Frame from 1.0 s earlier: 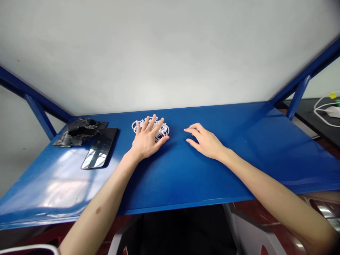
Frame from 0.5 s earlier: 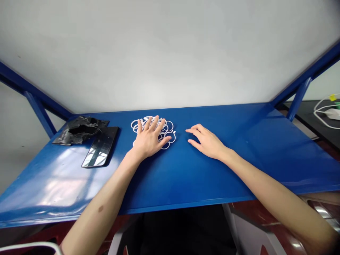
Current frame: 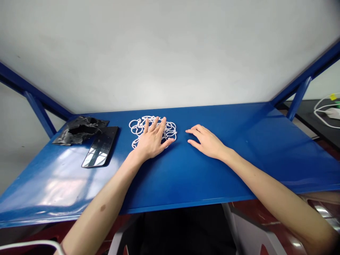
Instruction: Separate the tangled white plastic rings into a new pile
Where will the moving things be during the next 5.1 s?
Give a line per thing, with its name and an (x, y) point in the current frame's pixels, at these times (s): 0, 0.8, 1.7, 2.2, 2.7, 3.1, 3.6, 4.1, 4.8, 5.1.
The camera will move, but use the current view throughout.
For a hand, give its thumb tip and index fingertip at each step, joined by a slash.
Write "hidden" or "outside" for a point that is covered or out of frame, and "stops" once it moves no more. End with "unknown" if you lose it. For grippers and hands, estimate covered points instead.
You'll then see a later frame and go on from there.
white plastic ring: hidden hidden hidden hidden hidden hidden (174, 141) (174, 141) (179, 146) (187, 145)
left hand: (173, 139)/(168, 119) (168, 134)/(162, 119) (191, 178)/(193, 154) (190, 166)/(191, 156) (172, 141)/(176, 137) (173, 139)/(175, 140) (156, 123)/(158, 123) (162, 126)/(164, 125) (173, 139)/(175, 134) (181, 145)/(181, 143)
right hand: (189, 140)/(185, 132) (190, 139)/(189, 131) (191, 139)/(189, 131) (191, 139)/(189, 131) (191, 139)/(189, 131) (191, 139)/(188, 132) (191, 139)/(188, 132) (189, 139)/(184, 130) (186, 143)/(182, 143) (189, 140)/(185, 140)

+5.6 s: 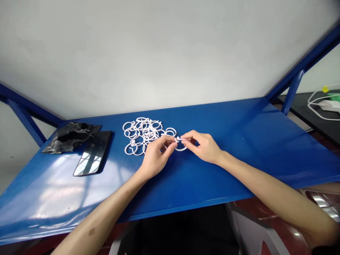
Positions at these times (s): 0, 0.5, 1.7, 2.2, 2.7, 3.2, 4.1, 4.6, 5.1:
white plastic ring: (180, 145) (180, 148) hidden (201, 131) stops
white plastic ring: hidden hidden (173, 142) (179, 140) (180, 147) (179, 150) (179, 145) (179, 150) (188, 138)
left hand: (176, 143)/(176, 142) (177, 145)/(177, 147) (175, 145)/(174, 147) (174, 140)/(173, 139) (174, 143)/(180, 135) (175, 144)/(178, 142) (177, 144)/(172, 144) (178, 143)/(171, 148) (174, 141)/(173, 141)
right hand: (183, 142)/(182, 139) (181, 146)/(178, 146) (186, 137)/(183, 132) (184, 140)/(181, 137) (184, 144)/(182, 146) (181, 151)/(178, 149) (184, 144)/(178, 143) (181, 147)/(176, 147) (190, 133)/(187, 133)

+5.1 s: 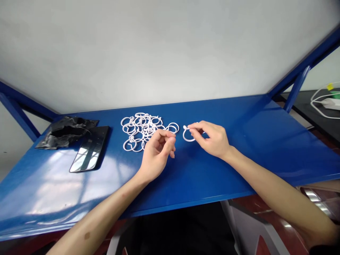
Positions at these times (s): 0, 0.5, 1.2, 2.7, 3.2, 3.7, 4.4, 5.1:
white plastic ring: (189, 135) (192, 130) (192, 131) (196, 126) stops
white plastic ring: hidden hidden hidden (173, 132) (177, 134) (178, 136) (186, 137) (180, 136)
left hand: (175, 137)/(173, 138) (176, 141)/(174, 145) (178, 144)/(177, 148) (161, 136)/(166, 143) (170, 136)/(171, 130) (169, 135)/(173, 133) (175, 140)/(178, 134) (174, 136)/(176, 133)
right hand: (192, 129)/(188, 130) (196, 125)/(191, 126) (194, 126)/(191, 126) (179, 141)/(175, 142) (181, 140)/(177, 142) (186, 134)/(175, 128) (186, 130)/(180, 126) (184, 133)/(178, 129)

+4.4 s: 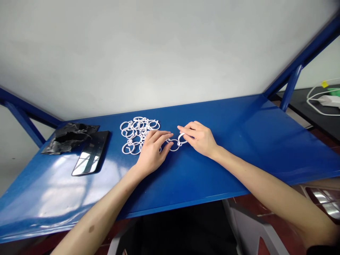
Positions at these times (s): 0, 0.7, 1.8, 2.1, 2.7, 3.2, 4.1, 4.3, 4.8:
white plastic ring: (182, 139) (176, 138) (173, 143) (190, 128) (194, 129) (194, 129) hidden hidden hidden
white plastic ring: (174, 145) (174, 145) (174, 145) (174, 145) (177, 143) (174, 142) (191, 125) (194, 125) (194, 126)
white plastic ring: hidden hidden hidden hidden (163, 136) (163, 136) (163, 136) (164, 137) (173, 136)
left hand: (171, 143)/(174, 136) (170, 139)/(172, 136) (170, 137)/(171, 134) (174, 144)/(172, 137) (174, 148)/(175, 150) (168, 141)/(168, 137) (169, 143)/(169, 137) (165, 142)/(167, 141) (168, 141)/(172, 141)
right hand: (182, 132)/(176, 129) (179, 135)/(173, 132) (174, 141)/(172, 142) (189, 123)/(188, 125) (179, 139)/(177, 137) (179, 140)/(176, 138) (191, 121)/(190, 122) (194, 120)/(193, 122) (186, 126)/(184, 125)

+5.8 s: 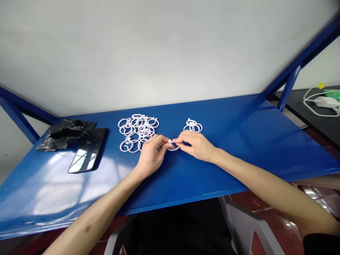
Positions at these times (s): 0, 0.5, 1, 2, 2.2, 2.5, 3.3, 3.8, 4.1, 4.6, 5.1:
white plastic ring: (173, 145) (180, 136) (192, 125) (192, 126) (192, 126) (192, 126) hidden hidden hidden hidden hidden
white plastic ring: hidden hidden hidden (178, 142) (175, 142) (173, 146) (191, 125) (182, 124) stops
white plastic ring: hidden hidden hidden hidden hidden hidden hidden (156, 130) (169, 135) (170, 139) (162, 134)
left hand: (170, 142)/(170, 145) (171, 138)/(169, 131) (165, 136)/(163, 131) (171, 140)/(171, 138) (172, 141)/(174, 140) (170, 144)/(174, 146) (153, 134)/(149, 130) (158, 134)/(157, 134) (170, 142)/(169, 142) (171, 145)/(173, 144) (165, 138)/(167, 133)
right hand: (177, 143)/(174, 145) (181, 132)/(177, 133) (190, 121)/(188, 120) (180, 137)/(177, 137) (177, 141)/(173, 143) (177, 147)/(173, 149) (192, 120)/(191, 121) (182, 131)/(179, 130) (176, 141)/(173, 138) (178, 137)/(178, 135) (182, 133)/(178, 132)

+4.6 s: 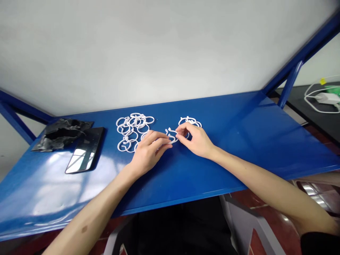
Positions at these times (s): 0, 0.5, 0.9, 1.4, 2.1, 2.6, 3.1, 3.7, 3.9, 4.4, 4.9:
white plastic ring: (172, 136) (177, 133) (171, 141) (171, 144) (190, 124) (191, 121) stops
white plastic ring: (168, 138) (160, 133) (161, 133) (161, 133) (162, 129) (173, 139) (174, 145) (177, 141) (190, 124) (192, 125) (194, 126)
white plastic ring: hidden hidden hidden hidden hidden hidden hidden hidden hidden (146, 131) (166, 139)
left hand: (170, 145)/(171, 143) (163, 137)/(165, 132) (165, 138)/(168, 138) (165, 141)/(169, 143) (166, 136)/(166, 138) (172, 143)/(170, 142) (170, 142)/(171, 146) (167, 139)/(168, 139) (144, 132)/(150, 127) (145, 131)/(147, 127) (159, 135)/(162, 128)
right hand: (177, 136)/(177, 134) (181, 131)/(177, 131) (175, 141)/(169, 140) (174, 147)/(168, 148) (186, 123)/(184, 123) (178, 137)/(176, 137) (177, 142)/(170, 142) (178, 137)/(174, 137) (190, 120)/(185, 119) (184, 127)/(179, 124) (173, 143)/(168, 134)

